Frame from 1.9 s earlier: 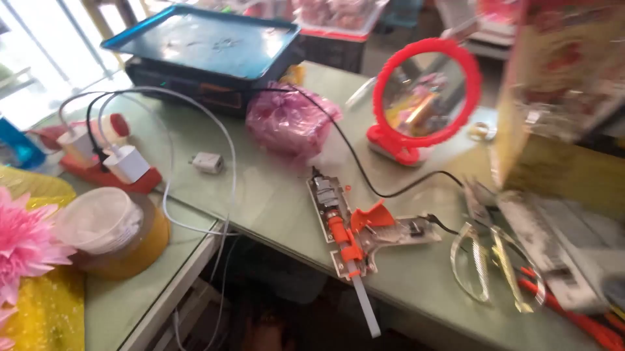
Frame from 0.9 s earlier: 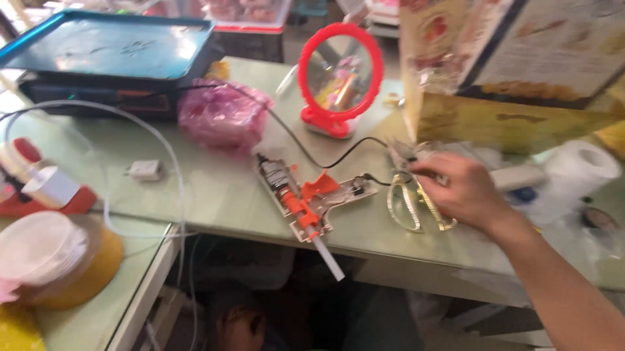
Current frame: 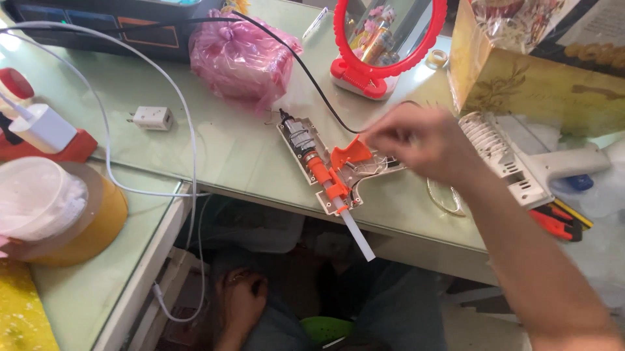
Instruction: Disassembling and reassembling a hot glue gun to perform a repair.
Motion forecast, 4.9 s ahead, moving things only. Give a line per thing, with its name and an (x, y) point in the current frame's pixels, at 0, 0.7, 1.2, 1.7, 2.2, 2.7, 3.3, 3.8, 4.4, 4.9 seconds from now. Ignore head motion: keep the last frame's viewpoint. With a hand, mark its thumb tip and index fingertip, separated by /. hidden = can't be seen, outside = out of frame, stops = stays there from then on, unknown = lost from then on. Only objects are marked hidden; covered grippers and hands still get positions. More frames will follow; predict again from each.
white glue gun casing half: (527, 164) (527, 164) (527, 164) (527, 164) (527, 164) (527, 164) (527, 164) (527, 164) (518, 163) (519, 149)
tiny orange plastic part: hidden hidden (388, 269) (368, 233) (352, 205) stops
left hand: (263, 283)/(265, 280) (397, 272)/(401, 261) (384, 277)/(391, 267) (358, 258)/(357, 231) (305, 256)/(301, 234) (304, 256)/(303, 235) (306, 256)/(305, 236) (301, 256)/(302, 238) (299, 261)/(303, 251) unknown
right hand: (365, 142)/(361, 141) (399, 257)/(395, 272) (392, 278)/(392, 268) (383, 229)/(383, 225) (357, 207)/(354, 203) (357, 207)/(353, 205) (356, 206)/(357, 204) (365, 203)/(365, 200) (563, 185)/(548, 150) (567, 182)/(551, 144)

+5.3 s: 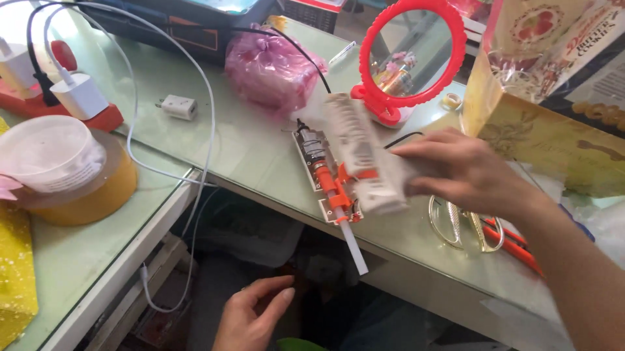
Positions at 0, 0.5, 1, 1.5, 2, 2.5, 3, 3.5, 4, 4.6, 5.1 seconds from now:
white glue gun casing half: (369, 158) (354, 136) (342, 161) (340, 172) (336, 173) (337, 175) (339, 177) (340, 173) (346, 164) (343, 163) (336, 175)
left hand: (289, 292)/(294, 281) (263, 289)/(268, 281) (285, 228)/(294, 218) (308, 201)/(302, 186) (311, 199)/(302, 184) (319, 190)/(301, 160) (343, 187)/(334, 152) (340, 186)/(330, 152) (334, 199)/(325, 158) (298, 189)/(287, 163) (296, 194)/(285, 169)
right hand: (414, 187)/(397, 149) (386, 164)/(373, 132) (381, 186)/(365, 153) (374, 199)/(362, 167) (367, 197)/(360, 165) (365, 200)/(357, 166) (366, 200)/(356, 165) (368, 199)/(360, 164) (375, 201)/(385, 159) (378, 191)/(370, 154) (371, 202)/(362, 168)

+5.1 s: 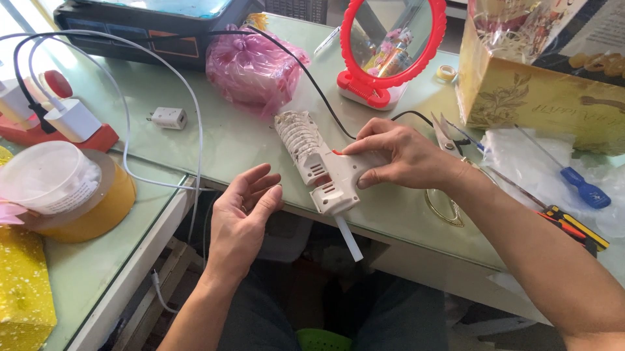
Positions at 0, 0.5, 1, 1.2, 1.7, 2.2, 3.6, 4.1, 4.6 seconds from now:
white glue gun casing half: (324, 164) (331, 168) (329, 163) (329, 164) (329, 164) (347, 169) (381, 165) (375, 163) (368, 153)
left hand: (280, 188)/(269, 164) (335, 206)/(320, 150) (327, 206)/(307, 156) (326, 205)/(307, 158) (330, 208)/(310, 159) (357, 215)/(352, 153) (373, 207)/(372, 157) (368, 200)/(368, 153) (378, 193)/(366, 145)
right hand: (359, 187)/(348, 154) (360, 187)/(341, 156) (359, 184)/(341, 154) (358, 185)/(341, 154) (357, 187)/(339, 154) (421, 175)/(405, 140) (407, 155)/(410, 131) unknown

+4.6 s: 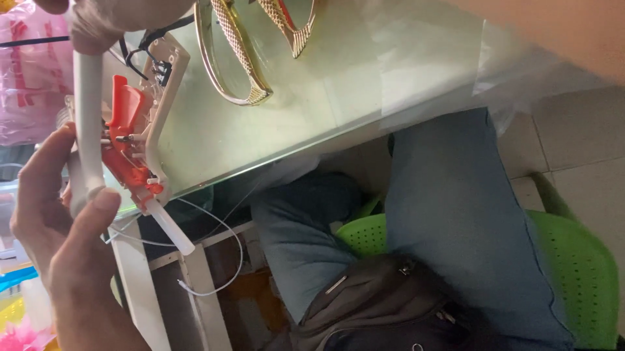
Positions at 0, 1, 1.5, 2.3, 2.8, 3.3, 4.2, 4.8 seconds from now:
white glue gun casing half: (88, 137) (113, 139) (119, 142) (114, 173) (106, 172) (73, 190) (94, 192) (88, 191)
left hand: (117, 199)/(69, 132) (151, 186)/(92, 132) (153, 184)/(98, 130) (165, 220)/(93, 166) (153, 224)/(74, 175) (127, 241)/(49, 188) (125, 258)/(61, 217) (143, 247)/(76, 217)
right hand: (228, 67)/(201, 38) (296, 131)/(274, 111) unknown

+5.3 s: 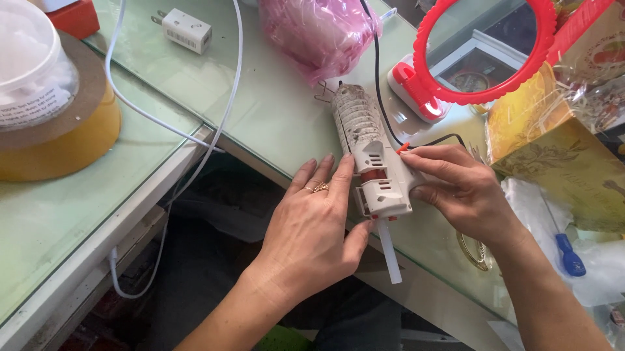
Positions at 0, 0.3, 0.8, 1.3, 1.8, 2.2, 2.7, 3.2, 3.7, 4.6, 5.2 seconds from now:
white glue gun casing half: (379, 158) (377, 157) (416, 137) (475, 115) (476, 113) (468, 120) (457, 122) (471, 124) (457, 131) (464, 138) (459, 135)
left hand: (371, 223)/(349, 155) (369, 223)/(348, 152) (369, 225)/(350, 149) (375, 221)/(354, 148) (379, 179)/(398, 146) (388, 171)/(381, 167) (390, 177)/(384, 168) (401, 186)/(386, 172) (401, 182)/(389, 178) (399, 178)/(387, 179) (395, 184)/(388, 182)
right hand: (412, 192)/(406, 156) (411, 190)/(407, 155) (450, 176)/(445, 137) (506, 149)/(472, 133) (506, 150)/(472, 137) (494, 161)/(470, 143) (483, 163)/(463, 148) (491, 164)/(473, 155) (481, 168)/(467, 157) (483, 179)/(474, 163) (479, 177)/(469, 160)

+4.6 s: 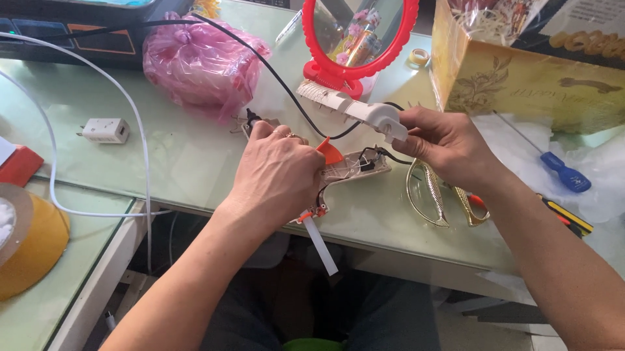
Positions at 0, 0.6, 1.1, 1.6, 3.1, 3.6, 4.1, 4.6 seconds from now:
white glue gun casing half: (361, 110) (355, 110) (357, 103) (369, 88) (329, 105) (332, 108) (317, 114) (292, 147)
left hand: (319, 171)/(312, 175) (313, 179)/(311, 179) (313, 178)/(309, 177) (315, 193)/(311, 183) (311, 184)/(303, 176) (307, 188)/(303, 174) (303, 188)/(302, 175) (306, 184)/(299, 176)
right hand: (395, 140)/(384, 128) (389, 140)/(378, 127) (387, 132)/(377, 127) (404, 104)/(380, 100) (362, 132)/(351, 118) (371, 136)/(359, 120) (357, 143)/(342, 122) (335, 165)/(311, 137)

